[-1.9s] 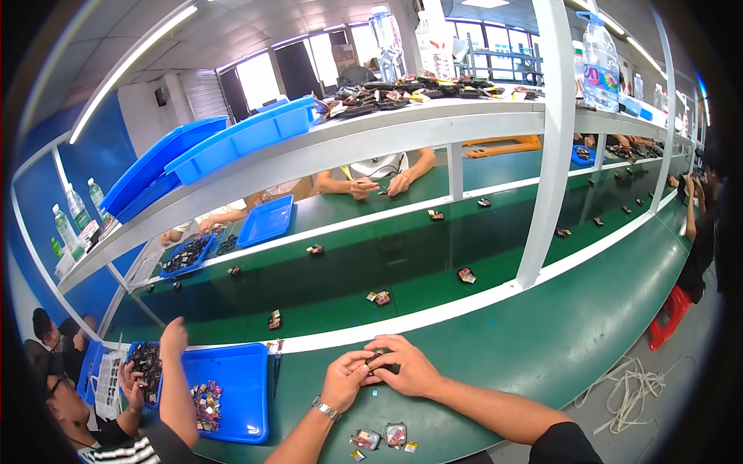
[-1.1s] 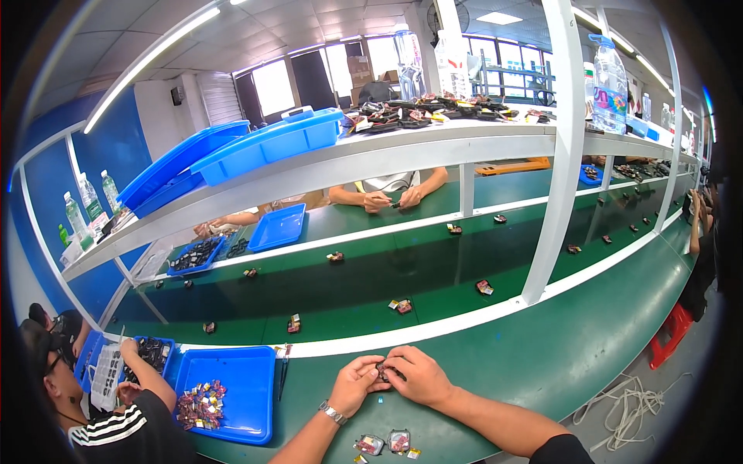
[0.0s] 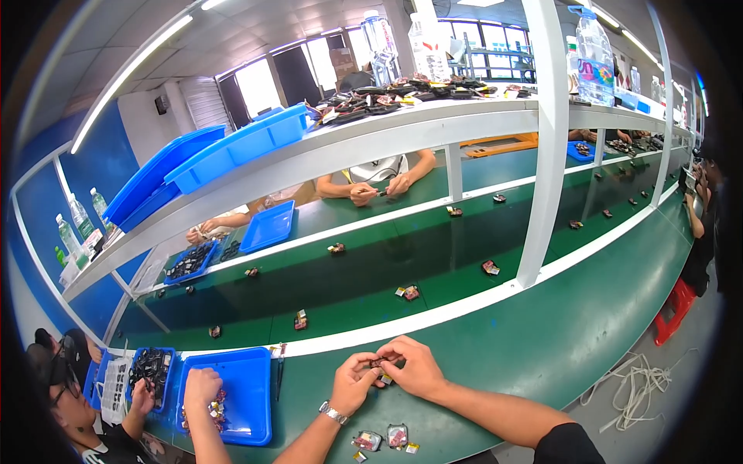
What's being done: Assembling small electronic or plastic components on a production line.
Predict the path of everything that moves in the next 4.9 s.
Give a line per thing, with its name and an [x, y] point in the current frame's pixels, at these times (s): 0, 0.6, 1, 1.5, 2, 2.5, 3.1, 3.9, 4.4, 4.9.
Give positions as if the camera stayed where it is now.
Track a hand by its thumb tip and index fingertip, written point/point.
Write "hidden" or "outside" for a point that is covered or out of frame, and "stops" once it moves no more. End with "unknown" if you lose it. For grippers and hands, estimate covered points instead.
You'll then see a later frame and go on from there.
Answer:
small black module with red circuit board and battery: [382, 370] [345, 326] stops
small black module with red circuit board and battery: [410, 292] [417, 294] [421, 295] [368, 362] [368, 362] [368, 365] [373, 365] [375, 370] [375, 377] [377, 378]
left hand: [378, 370]/[377, 356] [359, 361]/[361, 352] [362, 357]/[366, 350] [365, 356]/[376, 348] [364, 359]/[371, 348] [367, 362]/[373, 349] [372, 365]/[378, 351] [374, 374]/[376, 355] [371, 373]/[371, 359] [372, 371]/[371, 368]
right hand: [385, 362]/[382, 353] [393, 296]/[396, 287] [419, 308]/[423, 284] [379, 367]/[370, 347] [381, 365]/[374, 359] [383, 367]/[378, 362] [384, 369]/[381, 364] [382, 373]/[378, 368] stops

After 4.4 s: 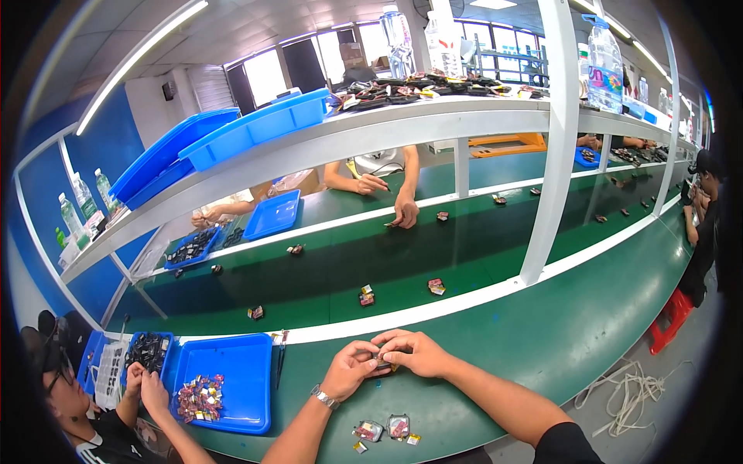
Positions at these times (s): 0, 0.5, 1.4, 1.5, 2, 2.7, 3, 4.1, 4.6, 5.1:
small black module with red circuit board and battery: [381, 365] [382, 367] [380, 356] [379, 356] [380, 354] [380, 355] [377, 355] [380, 297] [407, 291] [407, 291]
small black module with red circuit board and battery: [367, 297] [367, 297] [367, 297] [367, 297] [367, 297] [367, 297] [367, 297] [367, 297] [427, 285] [366, 358]
left hand: [375, 363]/[375, 349] [376, 361]/[375, 358] [368, 356]/[371, 344] [367, 355]/[372, 344] [371, 358]/[375, 347] [371, 354]/[374, 342] [371, 353]/[375, 342] [361, 343]/[359, 331] [371, 345]/[375, 344] [368, 350]/[379, 344]
right hand: [386, 357]/[378, 357] [385, 359]/[379, 360] [381, 360]/[378, 354] [380, 361]/[378, 354] [381, 360]/[376, 352] [385, 359]/[382, 351] [385, 359]/[383, 350] [378, 291]/[385, 281] [425, 294]/[437, 273] [386, 361]/[371, 337]

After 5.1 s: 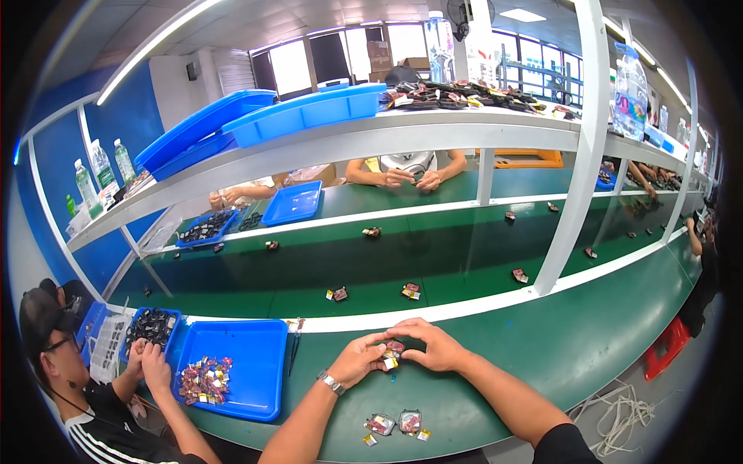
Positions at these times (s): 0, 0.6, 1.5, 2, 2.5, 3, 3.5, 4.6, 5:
small black module with red circuit board and battery: [392, 351] [403, 344] [404, 348] [404, 347] [400, 348] [400, 342] [398, 346] [399, 351] [379, 302]
small black module with red circuit board and battery: [339, 295] [339, 295] [339, 295] [339, 295] [339, 295] [339, 295] [339, 295] [339, 295] [377, 290]
left hand: [385, 345]/[395, 340] [382, 347]/[386, 337] [387, 355]/[389, 340] [379, 348]/[385, 340] [379, 348]/[383, 340] [378, 347]/[381, 339] [377, 348]/[380, 337] [384, 348]/[386, 342] [365, 334]/[365, 324]
right hand: [402, 357]/[391, 332] [396, 354]/[393, 347] [399, 353]/[400, 351] [393, 355]/[391, 350] [390, 356]/[385, 349] [389, 355]/[383, 345] [395, 351]/[394, 344] [394, 348]/[394, 339] [378, 294]/[386, 291]

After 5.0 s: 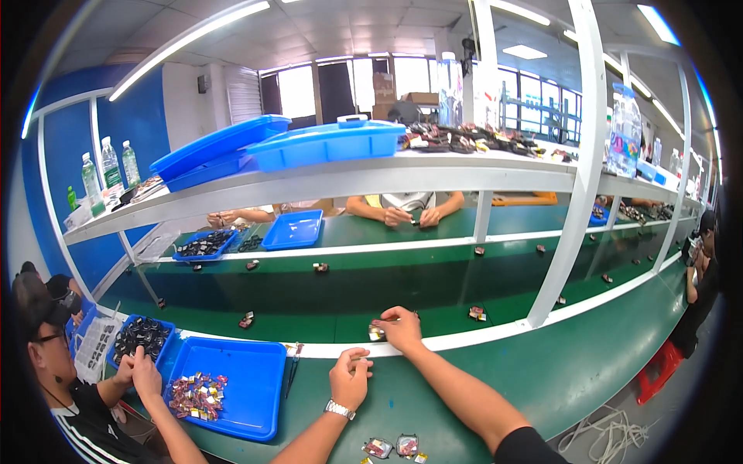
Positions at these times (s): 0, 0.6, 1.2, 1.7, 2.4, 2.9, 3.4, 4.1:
small black module with red circuit board and battery: [409, 313] [418, 313] [423, 314] [396, 386] [396, 374] [399, 375] [396, 375] [391, 376]
left hand: [363, 359]/[363, 350] [377, 361]/[378, 355] [368, 362]/[371, 359] [383, 372]/[393, 368] [386, 371]/[392, 364] [390, 382]/[395, 366] [384, 375]/[390, 366] [383, 376]/[387, 366]
right hand: [376, 322]/[384, 319] [421, 325]/[434, 308] [421, 318]/[431, 303] [403, 388]/[390, 363] [400, 381]/[397, 374] [400, 382]/[398, 377] [396, 380]/[394, 375] [392, 384]/[389, 376]

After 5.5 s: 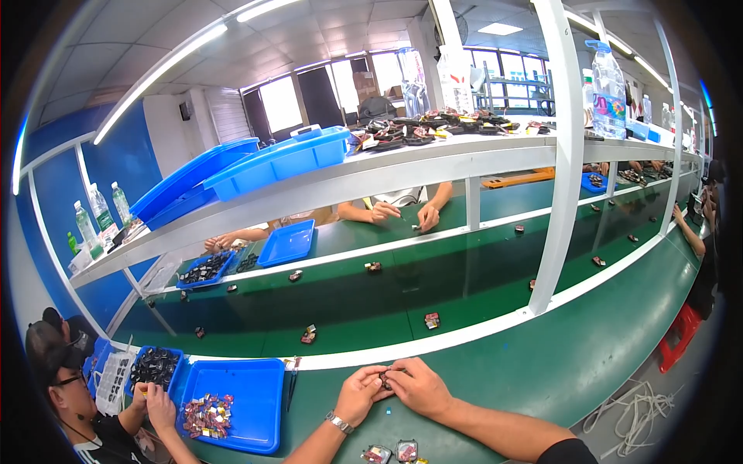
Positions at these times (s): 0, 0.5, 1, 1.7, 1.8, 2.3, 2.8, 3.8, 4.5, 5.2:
small black module with red circuit board and battery: [432, 320] [432, 320] [432, 320] [449, 313] [456, 307] [469, 304] [448, 316] stops
small black module with red circuit board and battery: [385, 380] [393, 387] [395, 339] [418, 317] stops
small black module with red circuit board and battery: [308, 335] [308, 335] [308, 335] [308, 335] [308, 335] [308, 335] [308, 335] [361, 373] [352, 370] [349, 367]
left hand: [380, 378]/[384, 368] [383, 380]/[386, 372] [374, 370]/[373, 359] [385, 385]/[389, 381] [381, 384]/[386, 381] [381, 385]/[385, 381] [346, 365]/[346, 359] [370, 375]/[366, 364] [373, 374]/[378, 361] [378, 383]/[382, 363]
right hand: [392, 383]/[390, 375] [393, 383]/[390, 374] [404, 329]/[407, 324] [450, 326]/[458, 300] [452, 323]/[456, 301] [458, 322]/[466, 302] [346, 339]/[363, 325] [377, 372]/[382, 361] [384, 376]/[383, 366] [387, 380]/[386, 374]

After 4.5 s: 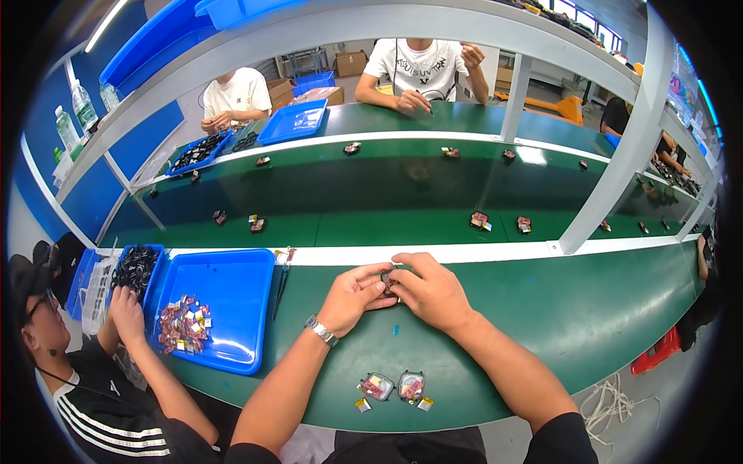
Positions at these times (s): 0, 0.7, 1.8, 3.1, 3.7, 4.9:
right hand: [398, 286]/[398, 273] [399, 292]/[399, 285] [392, 296]/[388, 286] [392, 292]/[386, 283] [396, 287]/[396, 279] [393, 284]/[394, 273]

